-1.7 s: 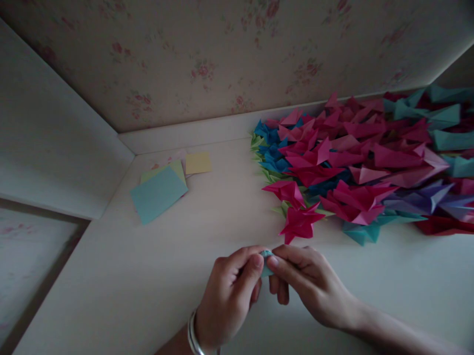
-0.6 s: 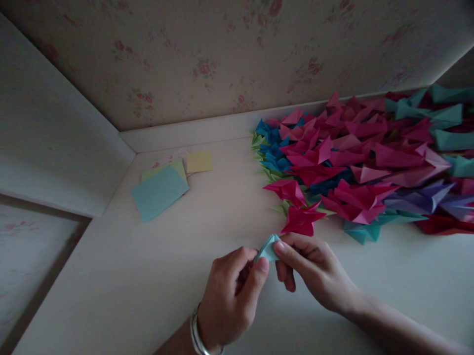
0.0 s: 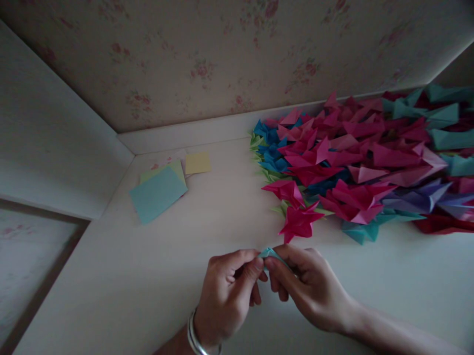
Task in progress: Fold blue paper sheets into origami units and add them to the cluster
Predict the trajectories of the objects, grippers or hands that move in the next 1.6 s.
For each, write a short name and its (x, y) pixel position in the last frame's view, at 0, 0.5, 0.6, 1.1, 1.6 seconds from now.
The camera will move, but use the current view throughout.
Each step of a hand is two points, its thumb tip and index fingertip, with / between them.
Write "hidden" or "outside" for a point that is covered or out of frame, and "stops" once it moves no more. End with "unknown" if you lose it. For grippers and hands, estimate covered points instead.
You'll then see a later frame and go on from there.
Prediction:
small light blue origami boat: (269, 256) (263, 244) (263, 242) (262, 250) (261, 248)
left hand: (264, 258)/(272, 281) (258, 248)/(268, 247) (253, 246)/(264, 239) (252, 248)/(260, 247) (251, 246)/(259, 249)
right hand: (266, 260)/(270, 283) (272, 246)/(259, 248) (278, 241)/(259, 241) (275, 250)/(265, 250) (270, 247)/(266, 249)

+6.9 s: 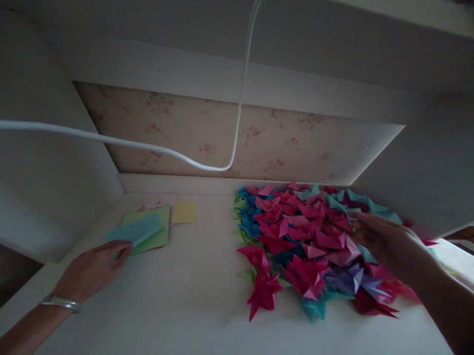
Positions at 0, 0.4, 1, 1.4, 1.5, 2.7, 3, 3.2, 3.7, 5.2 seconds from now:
light blue paper sheet: (136, 232) (177, 257) (226, 308) (225, 311) (226, 294) (226, 338) (226, 347) (228, 344) (228, 341) (228, 324)
left hand: (127, 246)/(133, 247) (144, 260)/(150, 259) (181, 286)/(185, 275) (193, 325)/(195, 307) (199, 326)/(199, 323) (218, 335)/(224, 294) (221, 345)/(224, 297) (221, 348)/(224, 297) (217, 335)/(225, 300) (210, 321)/(221, 299)

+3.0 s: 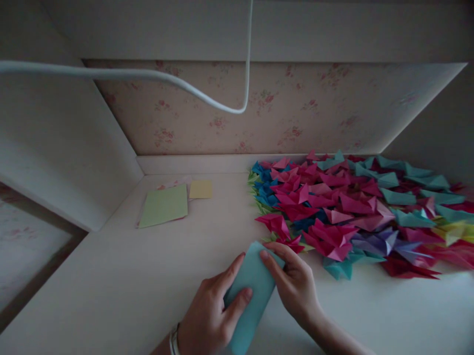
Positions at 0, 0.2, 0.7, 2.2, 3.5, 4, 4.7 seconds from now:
light blue paper sheet: (252, 293) (253, 290) (253, 288) (251, 274) (246, 286) (240, 281) (246, 283)
left hand: (246, 292)/(246, 254) (246, 294)/(246, 253) (242, 284)/(248, 256) (235, 272)/(243, 256) (233, 273)/(239, 251) (225, 267)/(230, 249) (230, 269)/(236, 254)
right hand: (262, 254)/(259, 251) (264, 249)/(260, 249) (264, 255)/(259, 247) (269, 247)/(268, 238) (268, 249)/(267, 273) (254, 261)/(255, 287) (267, 248)/(265, 274)

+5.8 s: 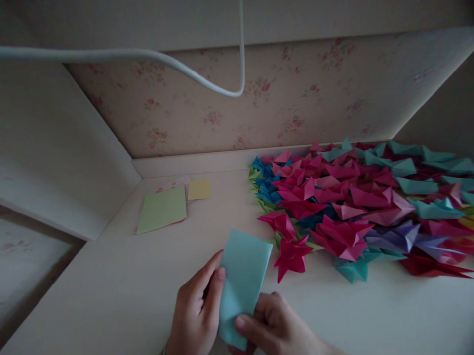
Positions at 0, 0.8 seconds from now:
left hand: (221, 272)/(225, 253) (244, 279)/(246, 255)
right hand: (236, 315)/(236, 343) (287, 241)/(276, 252)

